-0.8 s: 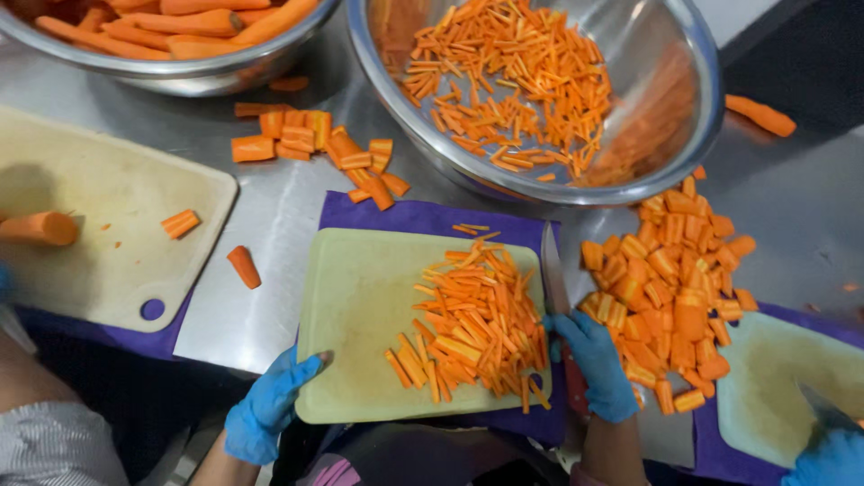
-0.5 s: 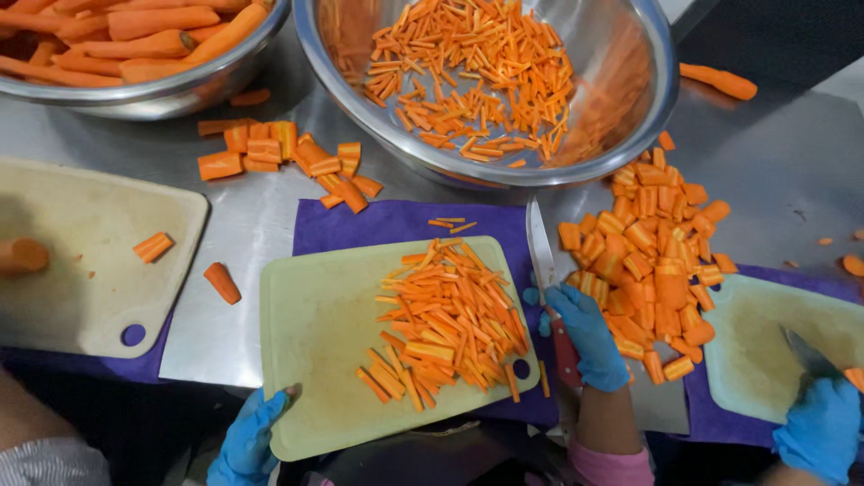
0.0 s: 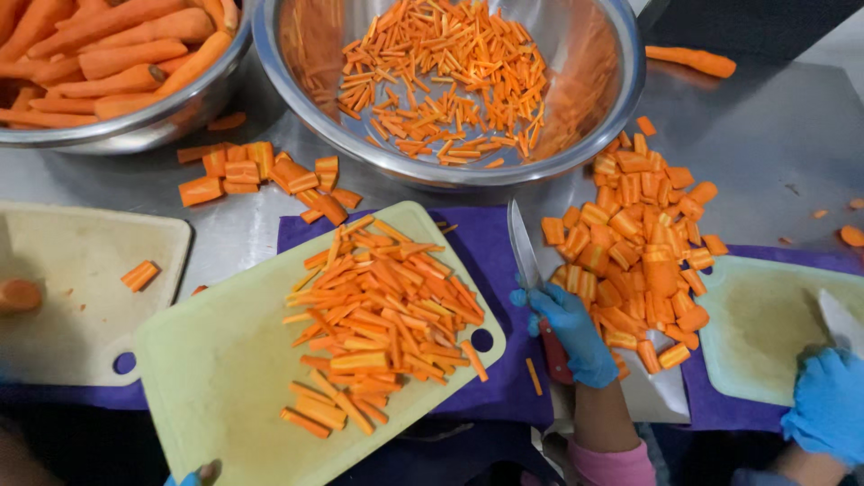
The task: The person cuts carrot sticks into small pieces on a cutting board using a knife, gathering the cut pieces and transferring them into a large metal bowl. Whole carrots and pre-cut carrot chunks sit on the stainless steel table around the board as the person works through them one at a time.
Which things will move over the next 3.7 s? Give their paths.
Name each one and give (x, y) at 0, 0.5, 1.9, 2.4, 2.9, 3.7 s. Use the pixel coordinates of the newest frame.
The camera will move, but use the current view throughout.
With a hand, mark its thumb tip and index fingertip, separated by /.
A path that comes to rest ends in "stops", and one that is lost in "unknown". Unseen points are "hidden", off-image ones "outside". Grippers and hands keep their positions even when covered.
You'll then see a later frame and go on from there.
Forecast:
light green cutting board: (317, 354) (217, 304) (344, 305) (407, 321) stops
red-handled knife: (535, 288) (523, 283) (544, 322) (580, 109) (508, 292) (458, 311)
pile of cut carrot sticks: (378, 317) (286, 243) (449, 84) stops
left hand: (226, 411)/(242, 390) (154, 379)/(165, 357) (246, 333)/(240, 309) (309, 352)/(301, 340) (442, 229)/(452, 211) (398, 233)/(398, 216)
right hand: (535, 294)/(521, 287) (522, 298)/(508, 293) (531, 356)/(541, 351) (553, 144)/(564, 120) (494, 293)/(485, 305) (454, 324)/(455, 335)

